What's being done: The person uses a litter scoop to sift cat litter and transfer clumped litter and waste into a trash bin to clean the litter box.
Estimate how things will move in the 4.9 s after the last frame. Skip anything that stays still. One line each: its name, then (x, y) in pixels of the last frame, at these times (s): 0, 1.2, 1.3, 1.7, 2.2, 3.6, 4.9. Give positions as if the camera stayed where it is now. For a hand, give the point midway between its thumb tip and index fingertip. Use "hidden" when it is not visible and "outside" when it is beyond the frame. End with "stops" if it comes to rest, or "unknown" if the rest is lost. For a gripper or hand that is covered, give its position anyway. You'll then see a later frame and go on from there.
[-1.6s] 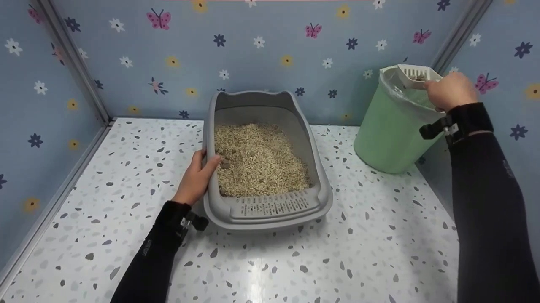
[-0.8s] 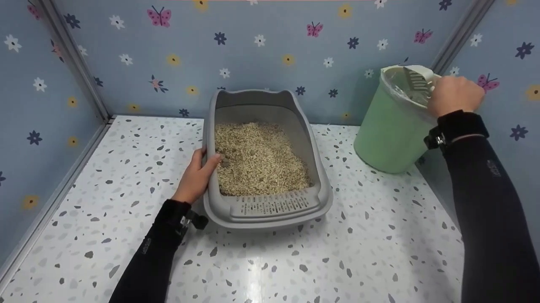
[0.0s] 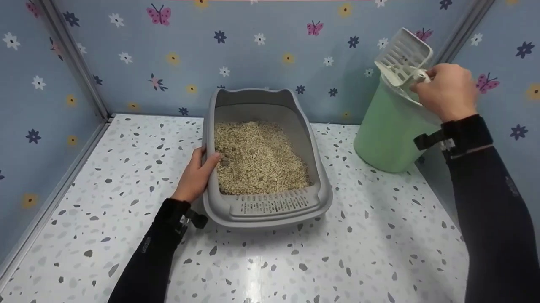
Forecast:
white slotted litter scoop: (405, 61) (263, 115) (259, 116) (250, 117) (249, 130) (268, 138) (257, 143)
right hand: (408, 83) (273, 113) (270, 113) (259, 120) (257, 135) (273, 127) (263, 126)

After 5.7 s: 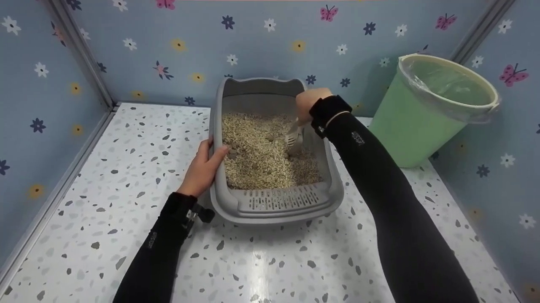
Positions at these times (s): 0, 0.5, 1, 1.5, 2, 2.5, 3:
white slotted litter scoop: (294, 138) (284, 133) (276, 129) (263, 131) (251, 144) (247, 143) (242, 143)
right hand: (298, 117) (293, 107) (283, 114) (270, 122) (258, 139) stops

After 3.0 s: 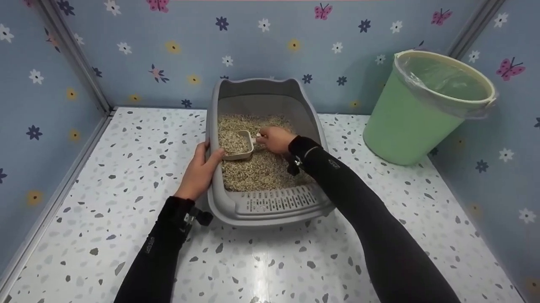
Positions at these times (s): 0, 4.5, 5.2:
white slotted litter scoop: (240, 145) (287, 118) (292, 117)
right hand: (255, 137) (298, 142) (306, 142)

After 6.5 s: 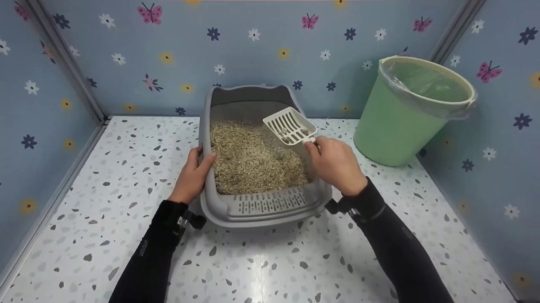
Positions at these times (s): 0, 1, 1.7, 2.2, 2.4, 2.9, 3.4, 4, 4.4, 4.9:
white slotted litter scoop: (291, 127) (408, 58) (418, 67) (416, 64) (418, 57) (326, 81) (265, 173) (253, 176) (246, 180) (236, 178)
right hand: (306, 146) (410, 74) (430, 86) (427, 83) (425, 74) (343, 95) (281, 161) (256, 152) (245, 157) (239, 151)

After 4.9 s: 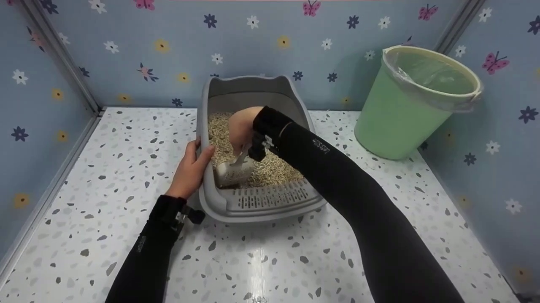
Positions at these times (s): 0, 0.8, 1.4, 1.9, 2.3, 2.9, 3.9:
white slotted litter scoop: (235, 172) (236, 174) (230, 178) (222, 175) (218, 151) (222, 131) (228, 122)
right hand: (238, 144) (237, 146) (232, 158) (225, 163) (222, 152) (225, 143) (232, 135)

